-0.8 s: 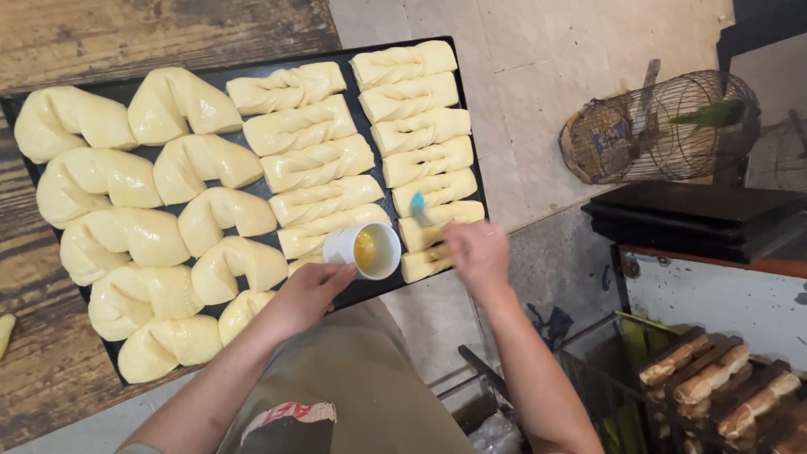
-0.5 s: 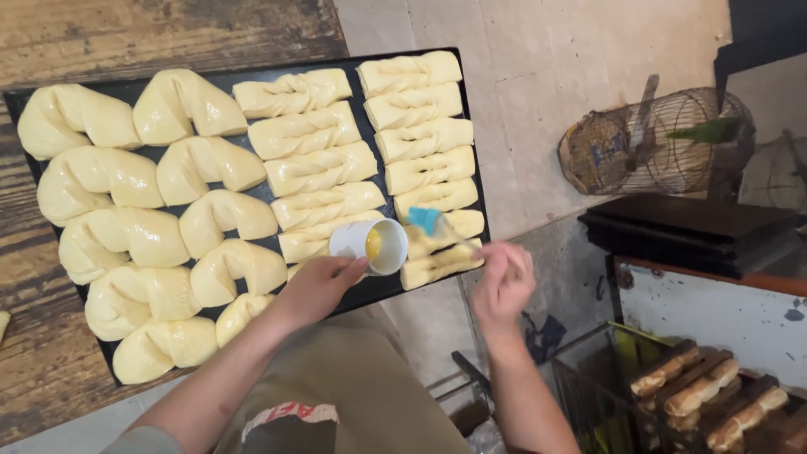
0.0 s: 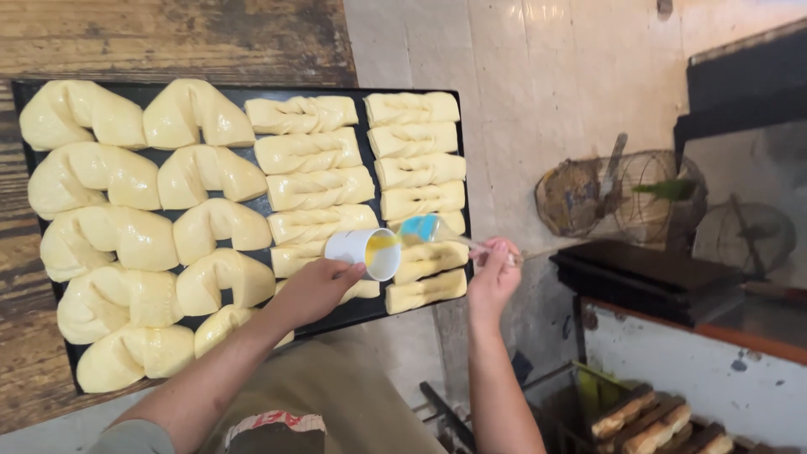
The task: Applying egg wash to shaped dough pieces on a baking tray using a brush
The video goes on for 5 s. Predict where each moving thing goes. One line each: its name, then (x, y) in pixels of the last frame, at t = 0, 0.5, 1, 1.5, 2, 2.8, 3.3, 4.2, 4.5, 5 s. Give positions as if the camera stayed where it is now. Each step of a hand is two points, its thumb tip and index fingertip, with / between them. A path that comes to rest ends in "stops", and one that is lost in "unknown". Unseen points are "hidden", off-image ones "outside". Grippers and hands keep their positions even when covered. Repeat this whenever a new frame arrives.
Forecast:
small white cup of egg wash: (364, 253) (350, 253) (361, 241) (382, 220) (360, 227) (379, 224) (409, 222) (370, 229) (363, 227) (384, 205)
pastry brush with blue head and clear handle: (441, 235) (411, 217) (464, 209) (429, 213) (401, 187) (443, 199) (476, 204) (434, 163) (435, 171) (410, 204)
left hand: (364, 269)/(348, 297) (346, 270)/(338, 299) (356, 258)/(352, 283) (381, 229)/(372, 256) (358, 238)/(349, 269) (378, 238)/(370, 266) (408, 233)/(404, 254) (361, 251)/(364, 273) (355, 247)/(358, 269) (385, 215)/(381, 243)
right hand: (505, 242)/(485, 246) (435, 221)/(432, 221) (499, 215)/(485, 220) (485, 200)/(468, 209) (437, 180)/(427, 189) (496, 211)/(475, 215) (542, 199)/(518, 207) (454, 173)/(448, 172) (454, 176)/(454, 174) (427, 199)/(418, 204)

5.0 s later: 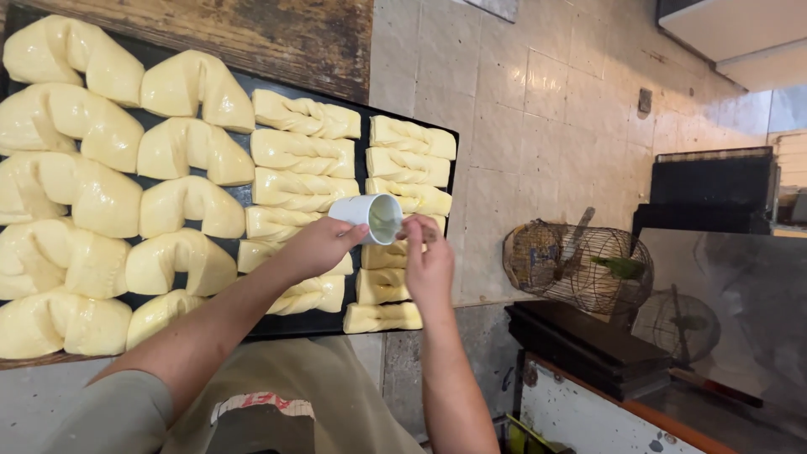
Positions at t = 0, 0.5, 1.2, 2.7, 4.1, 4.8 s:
small white cup of egg wash: (367, 218) (337, 220) (334, 226) (353, 193) (290, 206) (272, 219)
pastry brush with blue head and clear handle: (393, 223) (434, 166) (460, 172) (385, 195) (437, 148) (383, 189)
left hand: (366, 229)/(355, 255) (331, 237)/(322, 266) (325, 244)/(319, 269) (349, 203)/(337, 235) (274, 228)/(276, 253) (261, 240)/(263, 266)
right hand: (411, 222)/(400, 225) (466, 172)/(458, 174) (473, 175)/(472, 173) (411, 193)/(404, 198) (452, 156)/(453, 155) (460, 193)/(431, 201)

